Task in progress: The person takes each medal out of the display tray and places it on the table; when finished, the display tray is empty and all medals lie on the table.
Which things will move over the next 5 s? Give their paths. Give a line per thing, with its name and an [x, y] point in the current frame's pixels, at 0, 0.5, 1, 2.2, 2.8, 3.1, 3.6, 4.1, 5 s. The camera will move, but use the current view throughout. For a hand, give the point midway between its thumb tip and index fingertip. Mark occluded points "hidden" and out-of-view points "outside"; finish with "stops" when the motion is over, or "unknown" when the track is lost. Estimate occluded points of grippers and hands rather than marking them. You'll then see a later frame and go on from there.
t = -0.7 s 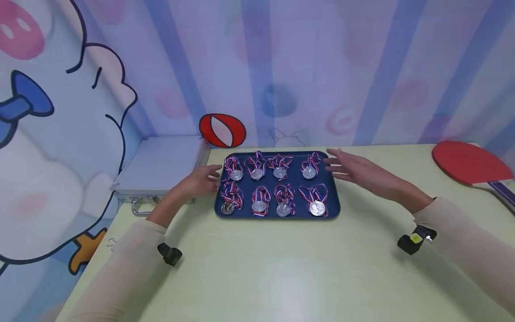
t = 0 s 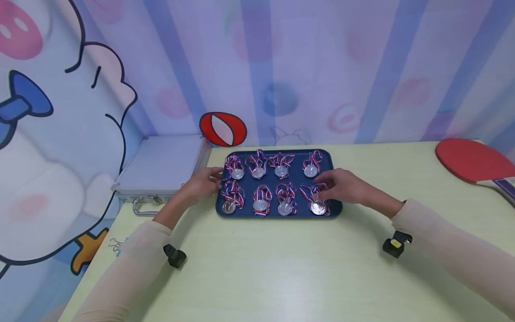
silver medal with striped ribbon: [311, 166] [311, 166] [311, 166] [311, 166] [311, 166] [311, 166] [311, 166] [308, 168] [382, 144]
right hand: [309, 188] [311, 196] [310, 195] [307, 195] [309, 195] [309, 195] [312, 171] [304, 167] [370, 143]

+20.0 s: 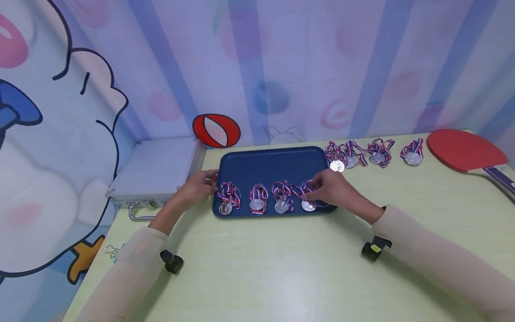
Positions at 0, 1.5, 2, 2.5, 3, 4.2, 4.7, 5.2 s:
silver medal with striped ribbon: [309, 200] [305, 200] [308, 200] [331, 179] [418, 167] [439, 189] stops
right hand: [304, 193] [305, 191] [306, 192] [326, 172] [403, 167] [376, 159] [294, 187] [286, 198]

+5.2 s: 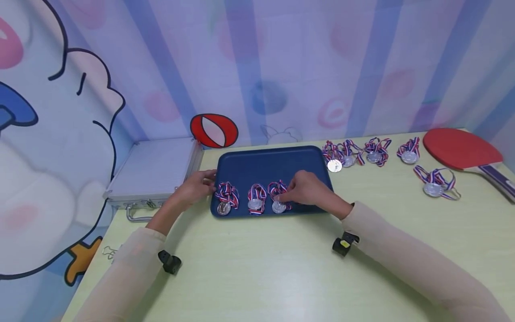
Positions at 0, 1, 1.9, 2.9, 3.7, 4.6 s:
silver medal with striped ribbon: [279, 201] [290, 188] [400, 183] stops
right hand: [284, 197] [290, 183] [391, 182] [378, 165] [268, 192] [259, 195]

